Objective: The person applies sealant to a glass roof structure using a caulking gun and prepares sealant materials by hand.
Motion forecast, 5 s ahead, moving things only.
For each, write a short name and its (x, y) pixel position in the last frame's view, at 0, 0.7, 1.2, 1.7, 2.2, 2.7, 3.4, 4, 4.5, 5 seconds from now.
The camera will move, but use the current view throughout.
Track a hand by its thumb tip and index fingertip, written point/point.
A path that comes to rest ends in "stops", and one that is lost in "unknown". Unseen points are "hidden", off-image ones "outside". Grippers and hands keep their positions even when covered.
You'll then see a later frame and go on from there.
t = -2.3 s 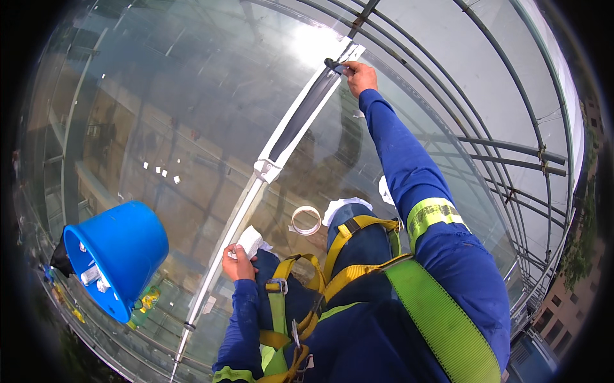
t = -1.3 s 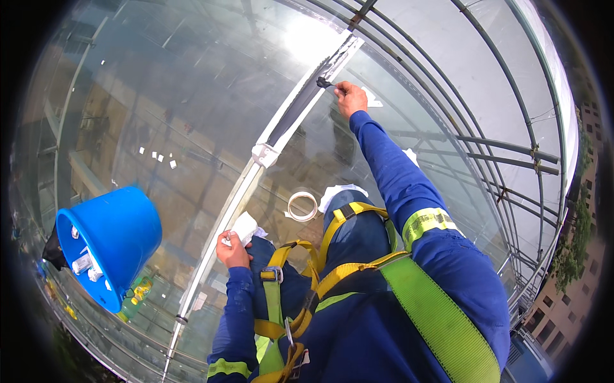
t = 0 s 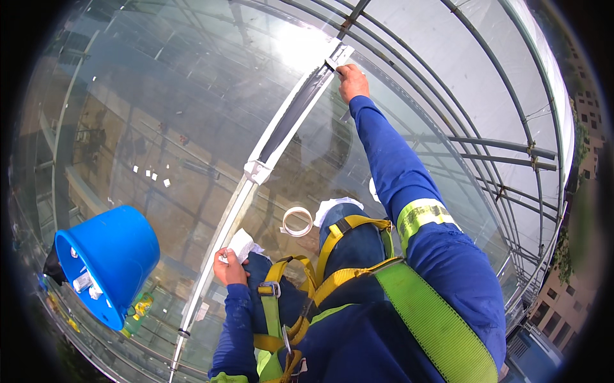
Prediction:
small metal spatula: (332, 65) (299, 111) (277, 151) (278, 145) (296, 112) (318, 81) (334, 61) (351, 47) (327, 64) (268, 151)
right hand: (343, 75)/(338, 69) (310, 123)/(305, 115) (284, 153)/(286, 144) (285, 150)/(288, 146) (304, 116)/(309, 113) (326, 85)/(329, 81) (342, 65)/(347, 62) (354, 55)/(357, 51) (335, 69)/(335, 64) (283, 146)/(284, 141)

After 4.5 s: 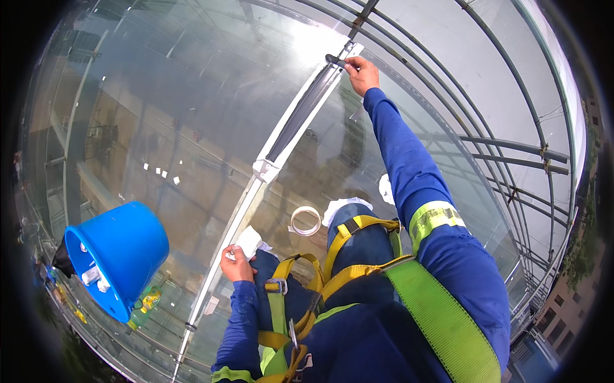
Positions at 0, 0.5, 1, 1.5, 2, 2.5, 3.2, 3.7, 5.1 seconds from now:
small metal spatula: (337, 61) (276, 150) (347, 64) (339, 64) (328, 90) (328, 95) (286, 153) (279, 156) hidden
left hand: (236, 246)/(237, 246) (236, 245)/(237, 245) (236, 247)/(236, 246) (236, 246)/(236, 246) (236, 246)/(236, 245) (236, 246)/(237, 245) (234, 246)/(235, 243) (233, 247)/(234, 244) (169, 326)/(171, 318)
right hand: (344, 67)/(344, 62) (293, 145)/(293, 140) (356, 69)/(357, 64) (352, 81)/(344, 71) (343, 105)/(333, 96) (339, 106)/(340, 101) (299, 163)/(301, 158) (292, 162)/(292, 156) (193, 315)/(186, 310)

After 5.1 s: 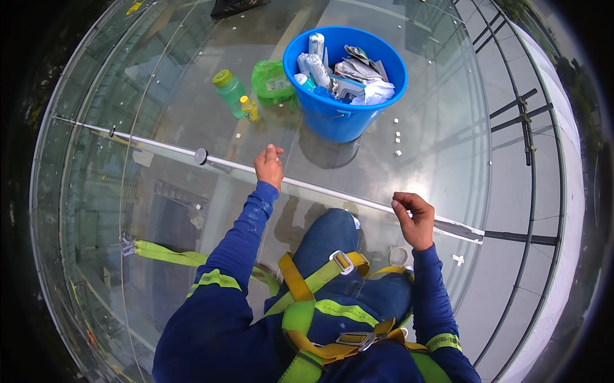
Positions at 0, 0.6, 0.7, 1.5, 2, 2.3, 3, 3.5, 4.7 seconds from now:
white and teal sealant sausage pack: (318, 71) (314, 65) (316, 62) (427, 328) outside outside (413, 337) (403, 343) (403, 343)
black cap with gray nozzle: hidden hidden hidden (380, 369) (380, 369) (380, 369) (380, 369) (381, 365) (451, 326)
left hand: (271, 145)/(279, 149) (293, 53)/(289, 47) (292, 53)/(288, 48) (351, 69)/(346, 64) (343, 54)/(335, 51) (376, 92)/(370, 91) (412, 269)/(407, 267) (410, 269)/(417, 263) (461, 326)/(471, 317)
right hand: (394, 203)/(395, 196) (314, 71)/(324, 61) (314, 68)/(325, 59) unknown

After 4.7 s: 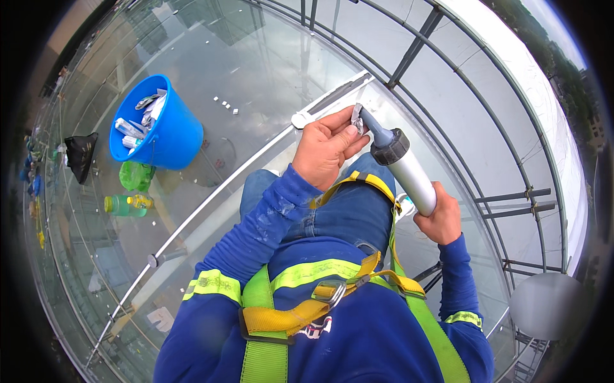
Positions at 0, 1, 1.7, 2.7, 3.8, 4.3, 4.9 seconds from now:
silver caulking gun: (416, 184) (240, 114) (218, 111) (351, 141) (419, 253) (429, 235) hidden
black cap with gray nozzle: (385, 141) (294, 93) (245, 101) (283, 101) (304, 140) (338, 138) (296, 138)
crushed empty sealant foil: hidden hidden hidden (289, 99) (312, 144) (353, 142) (319, 133)
left hand: (354, 123)/(361, 109) (121, 183)/(121, 186) (256, 89)/(256, 84) (276, 93)/(288, 89) (292, 137)/(302, 140) (327, 138)/(330, 127) (280, 134)/(293, 122)
right hand: (424, 212)/(428, 192) (343, 142)/(337, 121) (342, 151)/(338, 129) (391, 169)/(392, 147) (403, 264)/(417, 264) (392, 163)/(391, 155) (325, 123)/(319, 117)

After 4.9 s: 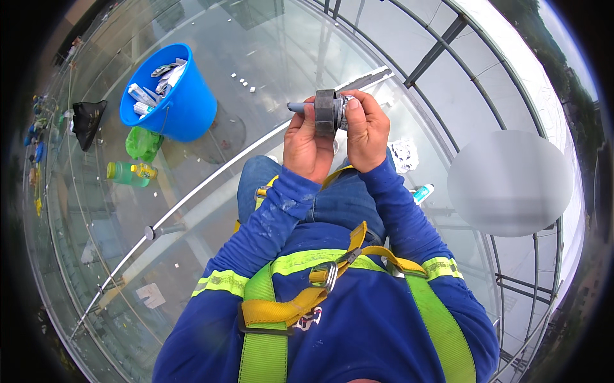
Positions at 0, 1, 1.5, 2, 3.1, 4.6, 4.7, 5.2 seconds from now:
silver caulking gun: hidden hidden hidden hidden (399, 266) (449, 165) (453, 163) (475, 135)
black cap with gray nozzle: (321, 112) (261, 105) (201, 124) (166, 177) (293, 89) (334, 145) stops
crushed empty sealant foil: (343, 111) (258, 83) (176, 105) (109, 139) hidden hidden hidden hidden
left hand: (304, 107)/(317, 98) (252, 109)/(264, 101) (191, 131)/(198, 120) (155, 185)/(157, 176) (284, 76)/(286, 75) (474, 184)/(467, 186) (465, 146)/(463, 155) (481, 146)/(463, 109)
right hand: (351, 101)/(344, 96) (252, 85)/(258, 69) (165, 88)/(182, 100) (100, 139)/(108, 133) (402, 264)/(416, 269) (458, 211)/(479, 187) (477, 218)/(505, 210) (495, 209)/(479, 199)

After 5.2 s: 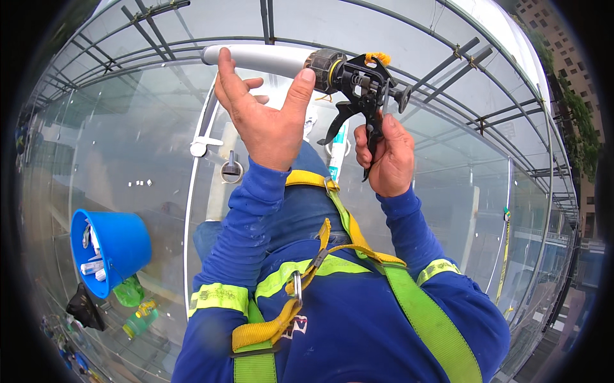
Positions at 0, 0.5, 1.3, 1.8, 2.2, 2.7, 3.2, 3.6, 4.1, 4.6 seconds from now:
white and teal sealant sausage pack: (338, 148) (338, 148) (330, 157) (364, 118) (286, 66) (191, 97) (123, 199) (168, 229) (183, 207) (160, 217)
silver caulking gun: (302, 65) (283, 36) (46, 203) (185, 206) (194, 207) (190, 234) (170, 278) (198, 297) (202, 282) (200, 278)
black cap with gray nozzle: (231, 169) (231, 169) (231, 169) (231, 169) (231, 169) (231, 169) (233, 166) (234, 169) (145, 162) (131, 193)
left hand: (306, 78)/(258, 62) (465, 193)/(464, 191) (65, 189)/(56, 174) (184, 257)/(174, 245) (189, 265)/(178, 252) (193, 289)/(181, 278) (209, 311)/(196, 306) (218, 323)/(207, 319) (218, 317)/(207, 313) (218, 319)/(207, 313)
right hand: (390, 116)/(365, 122) (302, 52)/(300, 60) (320, 171)/(337, 168) (357, 125)/(361, 102) (293, 47)/(299, 23) (172, 94)/(181, 56) (229, 148)/(239, 150) (229, 163)/(239, 162) (139, 142)/(139, 154) (124, 168)/(123, 190)

